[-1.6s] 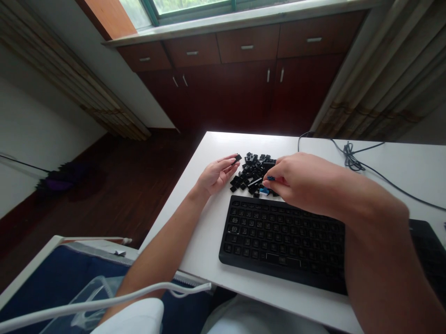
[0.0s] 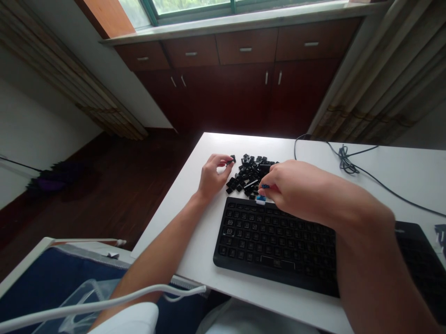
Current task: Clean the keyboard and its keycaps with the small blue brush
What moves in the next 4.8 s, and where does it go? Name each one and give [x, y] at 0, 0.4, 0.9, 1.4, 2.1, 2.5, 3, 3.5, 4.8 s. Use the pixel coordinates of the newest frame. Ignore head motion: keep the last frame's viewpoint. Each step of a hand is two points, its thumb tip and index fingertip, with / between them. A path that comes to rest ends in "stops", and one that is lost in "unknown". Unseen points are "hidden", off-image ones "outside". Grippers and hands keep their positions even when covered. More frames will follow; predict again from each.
small blue brush: [261, 196] [263, 188] [261, 197] [262, 195] [242, 212] [249, 211] [250, 199] [250, 211] [261, 210]
right hand: [265, 192]/[276, 203] [269, 191]/[276, 201] [265, 192]/[274, 202] [265, 191]/[274, 200] [248, 201]/[262, 211] [254, 203]/[268, 214] [258, 198]/[265, 205] [253, 207]/[269, 219] [265, 203]/[278, 213]

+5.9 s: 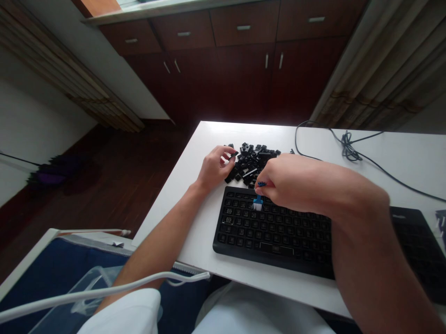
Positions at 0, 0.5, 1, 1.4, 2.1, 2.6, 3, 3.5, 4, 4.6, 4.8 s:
small blue brush: [259, 198] [259, 198] [259, 197] [259, 196] [260, 194] [261, 191] [261, 189] [263, 181] [260, 187] stops
right hand: [262, 190]/[272, 197] [265, 191]/[272, 199] [267, 189]/[278, 198] [267, 188]/[278, 197] [270, 187]/[277, 195] [271, 183]/[276, 190] [272, 183]/[276, 189] [272, 180]/[274, 186] [268, 183]/[275, 191] stops

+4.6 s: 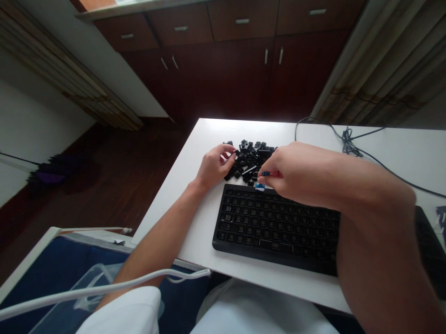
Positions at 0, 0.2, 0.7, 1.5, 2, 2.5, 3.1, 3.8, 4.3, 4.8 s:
right hand: [269, 178]/[274, 186] [268, 178]/[275, 186] [268, 184]/[278, 192] [262, 183]/[270, 189] [258, 178]/[269, 183] [262, 179]/[273, 185] [265, 182]/[273, 188] [266, 176]/[272, 183] [268, 177]/[274, 183] [266, 182]/[277, 189]

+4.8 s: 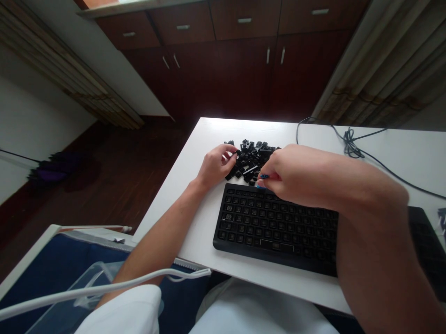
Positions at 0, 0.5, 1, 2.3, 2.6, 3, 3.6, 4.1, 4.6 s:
small blue brush: [261, 184] [261, 188] [261, 193] [261, 194] [260, 178] [266, 171] [267, 185] [260, 180] [255, 198]
right hand: [266, 182]/[277, 188] [266, 186]/[275, 191] [264, 187]/[270, 192] [263, 185]/[270, 190] [262, 174]/[273, 181] [271, 176]/[275, 181] [272, 180]/[277, 185] [267, 179]/[274, 187] [261, 189]/[273, 197]

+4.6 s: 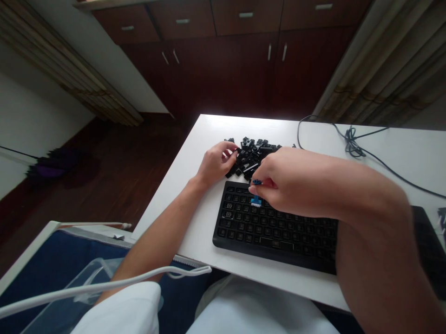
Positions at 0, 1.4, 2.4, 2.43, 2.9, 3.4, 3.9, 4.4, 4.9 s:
small blue brush: [256, 197] [260, 185] [250, 172] [250, 172] [253, 189] [257, 200] [259, 192] [259, 199] [255, 203]
left hand: [237, 154]/[238, 149] [233, 151]/[236, 140] [237, 152]/[235, 140] [238, 152]/[235, 140] [240, 153]/[235, 145] [241, 155]/[234, 150] [239, 154]/[234, 148] [236, 152]/[236, 150] [234, 152]/[235, 144]
right hand: [262, 187]/[274, 195] [269, 179]/[269, 185] [260, 173]/[263, 180] [260, 171]/[263, 179] [259, 183]/[268, 189] [259, 192]/[274, 199] [263, 185]/[276, 193] [261, 191]/[273, 197] [258, 195]/[269, 201]

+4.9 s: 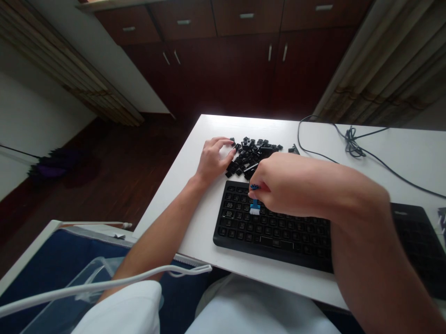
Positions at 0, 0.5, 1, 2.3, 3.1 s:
small blue brush: [255, 202] [249, 212] [251, 207] [250, 213] [245, 225]
right hand: [258, 193]/[269, 200] [255, 202]/[263, 208] [254, 198]/[259, 202] [256, 202]/[273, 210] [247, 208]/[256, 215]

